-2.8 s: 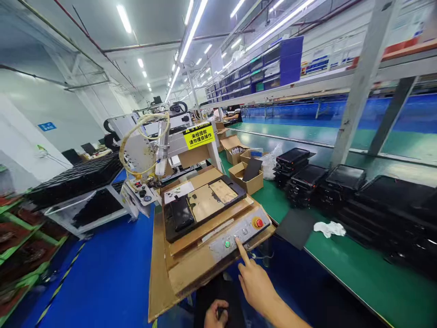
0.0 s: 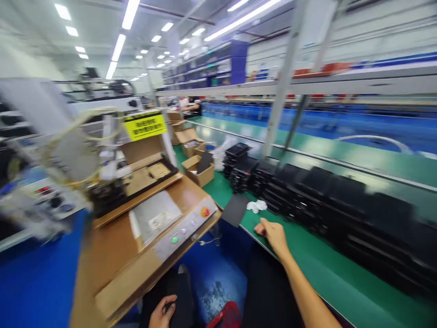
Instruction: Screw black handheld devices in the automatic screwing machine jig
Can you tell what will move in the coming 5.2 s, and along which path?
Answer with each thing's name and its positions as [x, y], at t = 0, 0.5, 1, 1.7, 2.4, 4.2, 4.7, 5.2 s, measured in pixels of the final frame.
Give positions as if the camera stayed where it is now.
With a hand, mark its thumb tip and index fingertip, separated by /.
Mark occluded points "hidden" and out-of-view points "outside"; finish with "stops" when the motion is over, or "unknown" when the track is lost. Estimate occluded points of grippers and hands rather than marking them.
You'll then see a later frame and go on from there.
black handheld device: [109, 195] [109, 195] [109, 195] [109, 195] [109, 195] [109, 195] [109, 195] [106, 210]
black foam sheet: [179, 299] [182, 296] [185, 293] [179, 299] [179, 300] hidden [184, 307] [143, 312]
left hand: [179, 299]/[177, 299] [223, 270]/[220, 260] [188, 289]/[188, 288] [177, 297]/[176, 294] [177, 298]/[176, 294] unknown
right hand: [260, 218]/[257, 233] [264, 223]/[261, 233] [260, 222]/[256, 233] [255, 221]/[254, 232] [255, 221]/[254, 232] [272, 232]/[268, 243] [153, 218]/[154, 216] [95, 218]/[114, 190]

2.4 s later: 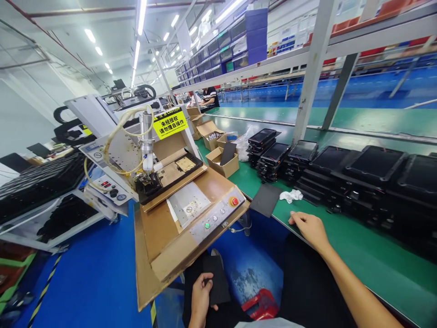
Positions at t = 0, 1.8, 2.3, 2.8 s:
black handheld device: [147, 187] [147, 187] [147, 187] [148, 201]
black foam sheet: [216, 280] hidden [222, 287] [188, 285]
right hand: [291, 212]/[291, 224] [314, 225]/[309, 236] [188, 207]/[188, 206] [142, 206]/[153, 183]

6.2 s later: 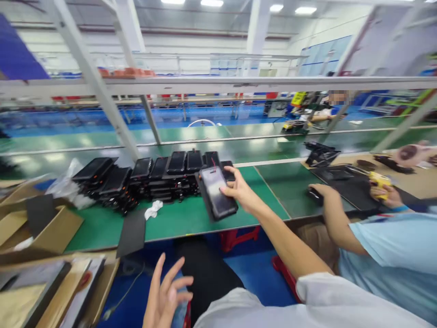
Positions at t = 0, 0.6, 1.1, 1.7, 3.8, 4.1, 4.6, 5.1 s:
black handheld device: [217, 191] outside hidden hidden hidden hidden hidden hidden
black foam sheet: [207, 206] hidden hidden hidden outside outside outside outside
right hand: [220, 186]/[225, 172] [96, 303]/[91, 309] outside outside unknown

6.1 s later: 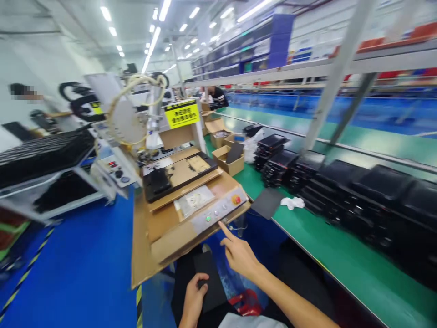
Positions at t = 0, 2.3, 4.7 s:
black foam sheet: [209, 282] [221, 269] [221, 270]
left hand: [206, 285]/[208, 278] [221, 272]/[221, 265] [218, 271]/[215, 263]
right hand: [230, 249]/[223, 250] [327, 235]/[317, 235] [322, 234]/[313, 233]

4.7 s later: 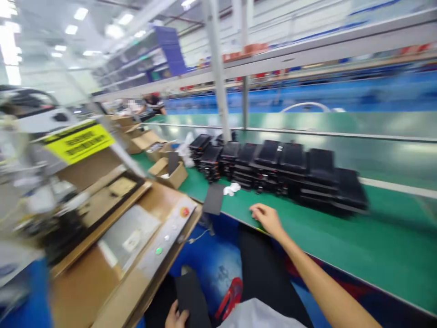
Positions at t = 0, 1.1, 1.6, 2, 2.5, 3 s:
black handheld device: [65, 232] [65, 232] [65, 232] [65, 232] [74, 250] [83, 248]
black foam sheet: [192, 299] hidden hidden [184, 303] [178, 312] hidden
right hand: [254, 209]/[250, 211] [248, 213]/[247, 213] [235, 218]/[234, 220] [143, 238]/[144, 235] [33, 279]/[59, 236] [30, 303]/[57, 247]

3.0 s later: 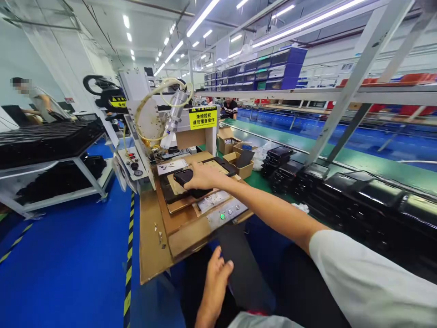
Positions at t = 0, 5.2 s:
right hand: [185, 189]/[192, 170] [363, 238]/[380, 247]

